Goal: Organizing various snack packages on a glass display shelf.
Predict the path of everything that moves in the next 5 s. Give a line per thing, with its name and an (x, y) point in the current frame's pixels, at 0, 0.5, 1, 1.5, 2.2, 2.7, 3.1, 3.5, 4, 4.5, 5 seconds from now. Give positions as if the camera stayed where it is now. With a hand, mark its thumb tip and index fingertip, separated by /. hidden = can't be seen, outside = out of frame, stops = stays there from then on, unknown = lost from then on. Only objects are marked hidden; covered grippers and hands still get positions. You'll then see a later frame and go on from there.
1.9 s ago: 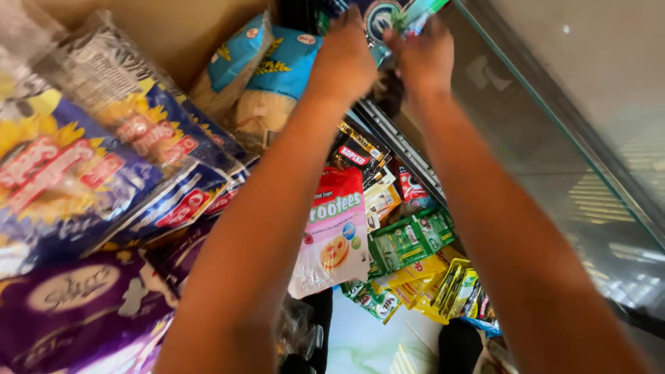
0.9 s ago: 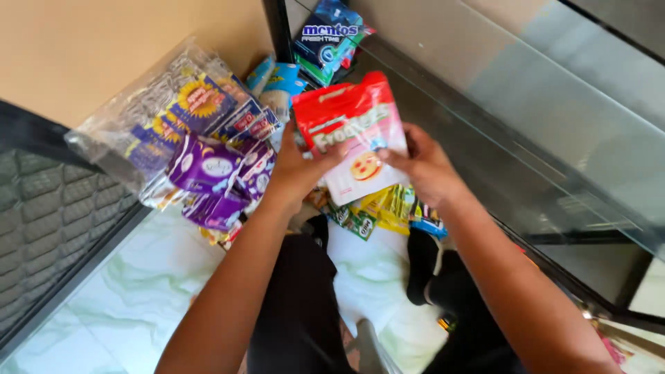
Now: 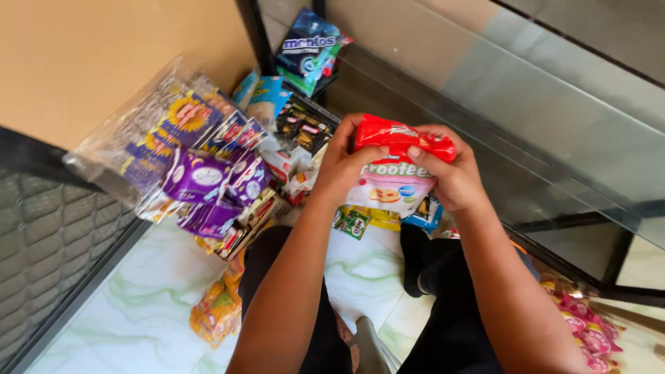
red and pink Frootees cookie bag: (395, 166) (387, 160) (383, 165) (409, 156) (406, 159) (391, 157) (389, 154) (384, 149) (406, 131) (390, 135) (389, 157)
left hand: (388, 149)/(376, 123) (366, 118)/(367, 118) (349, 113)/(358, 133) (402, 163)/(393, 143) (392, 171)/(388, 145) (368, 121)/(355, 108) (358, 116)/(359, 108) (347, 115)/(333, 91) (382, 156)/(374, 139) (371, 147)/(362, 127) (371, 159)/(360, 153)
right hand: (414, 151)/(417, 133) (419, 139)/(411, 128) (417, 135)/(412, 129) (460, 121)/(448, 116) (451, 130)/(445, 115) (396, 171)/(401, 136) (393, 170)/(395, 145) (401, 166)/(400, 153) (429, 148)/(424, 133) (409, 165)/(408, 147) (406, 173)/(405, 165)

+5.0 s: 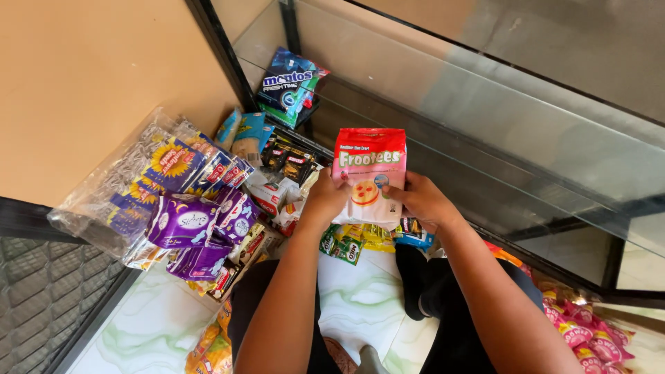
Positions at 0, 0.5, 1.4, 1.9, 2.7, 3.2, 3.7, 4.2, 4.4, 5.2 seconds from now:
red and pink Frootees cookie bag: (369, 175) (380, 191) (488, 63) (479, 74) (493, 52) stops
strip of green Milo sachets: (341, 243) (341, 243) (341, 243) (341, 243) (341, 243) (341, 243) (334, 164) (289, 203) (333, 243) (312, 199)
left hand: (350, 179)/(340, 174) (348, 200)/(347, 185) (452, 74)/(459, 49) (449, 73)/(451, 68) (384, 136)/(396, 121) (340, 203)/(339, 195) (348, 201)/(334, 195) (346, 178)/(340, 186) (345, 165)/(349, 154) (348, 192)/(348, 191)
right hand: (384, 190)/(383, 182) (396, 215)/(388, 206) (503, 79)/(505, 67) (500, 75)/(501, 76) (415, 130)/(412, 120) (357, 208)/(356, 205) (356, 211)/(354, 211) (354, 182)/(356, 180) (394, 164)/(391, 160) (385, 165)/(375, 170)

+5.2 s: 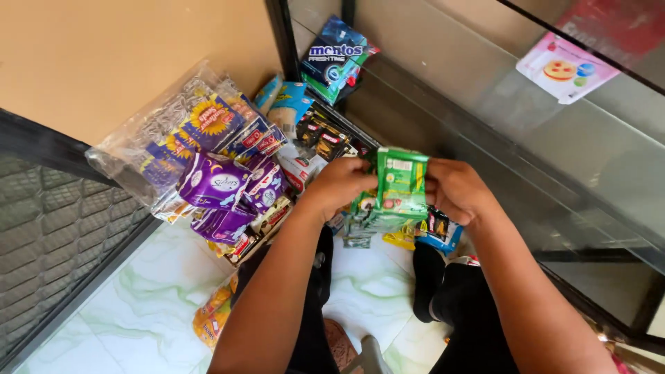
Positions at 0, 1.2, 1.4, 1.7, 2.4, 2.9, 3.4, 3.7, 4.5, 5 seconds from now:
strip of green Milo sachets: (395, 189) (374, 163) (381, 161) (402, 146) (383, 127) (388, 154) (411, 149) (414, 141) (389, 150) (396, 151)
left hand: (375, 182)/(375, 180) (383, 131)/(374, 113) (380, 138)/(362, 111) (388, 158)/(377, 134) (387, 136)/(380, 130) (372, 125)/(379, 135) (387, 175)/(377, 163) (358, 153)/(379, 158) (376, 124)/(340, 123) (400, 137)/(398, 124)
right hand: (421, 159)/(408, 162) (375, 173)/(381, 151) (381, 164)/(390, 151) (407, 144)/(403, 136) (394, 144)/(387, 141) (393, 158)/(391, 150) (424, 135)/(416, 134) (436, 133)/(424, 133) (414, 165)/(414, 147) (416, 144)/(403, 143)

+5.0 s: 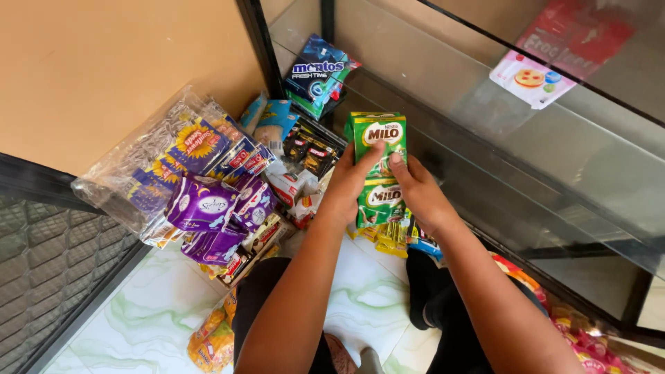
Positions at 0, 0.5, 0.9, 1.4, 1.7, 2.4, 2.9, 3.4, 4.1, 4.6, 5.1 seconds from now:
strip of green Milo sachets: (379, 166) (383, 155) (392, 146) (384, 157) (386, 167) (389, 169) (374, 173) (358, 163) (352, 151) (359, 159) (367, 164)
left hand: (384, 151)/(383, 139) (390, 157)/(380, 135) (402, 166)/(365, 122) (389, 150)/(372, 136) (380, 147)/(374, 140) (390, 159)/(373, 154) (372, 143)/(343, 140) (336, 131)/(349, 129) (347, 132)/(344, 120) (361, 139)/(355, 124) (370, 140)/(369, 131)
right hand: (401, 157)/(389, 156) (396, 161)/(393, 152) (402, 162)/(400, 144) (398, 151)/(397, 137) (398, 147)/(394, 150) (404, 147)/(393, 151) (390, 155)/(387, 151) (359, 183)/(374, 156) (374, 183)/(374, 177) (380, 194)/(384, 150) (381, 174)/(393, 141)

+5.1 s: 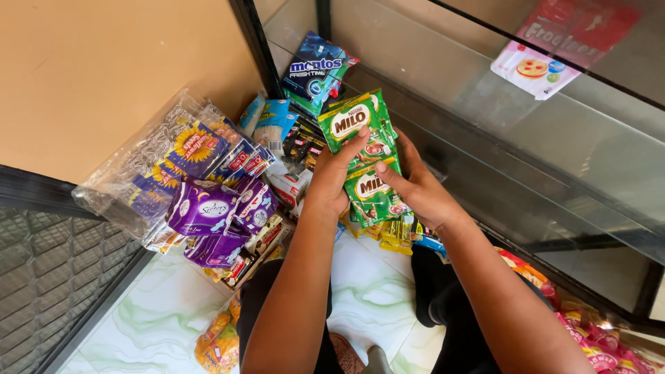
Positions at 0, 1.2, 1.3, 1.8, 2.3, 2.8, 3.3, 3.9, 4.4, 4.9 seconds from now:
strip of green Milo sachets: (364, 158) (383, 152) (384, 152) (409, 155) (544, 212) outside outside outside outside outside
left hand: (365, 133)/(365, 124) (377, 136)/(368, 128) (378, 136)/(368, 128) (388, 151)/(378, 130) (491, 189)/(487, 166) (631, 268)/(651, 246) outside outside outside outside
right hand: (377, 167)/(389, 133) (398, 149)/(397, 132) (397, 152)/(396, 135) (422, 144)/(404, 137) (550, 191)/(517, 175) outside outside outside outside outside

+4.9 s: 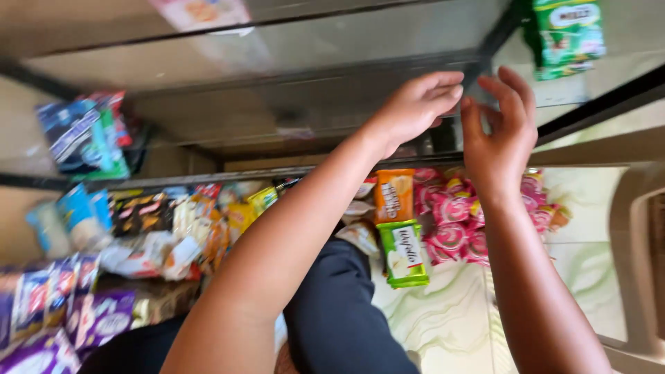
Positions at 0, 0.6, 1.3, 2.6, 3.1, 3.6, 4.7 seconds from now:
strip of yellow Krem-Top sachets: (240, 219) (240, 219) (260, 207) (130, 200) (137, 187) (138, 200) (122, 193)
left hand: (457, 90)/(461, 75) (241, 187)/(254, 172) (259, 214)/(250, 207) (109, 200)/(137, 178) (163, 245)/(144, 181) (105, 207)/(59, 173) (131, 217)/(128, 176)
right hand: (468, 100)/(486, 76) (268, 184)/(262, 176) (264, 215)/(253, 192) (155, 214)/(164, 178) (168, 167)/(160, 151) (176, 198)/(164, 176) (131, 184)/(135, 172)

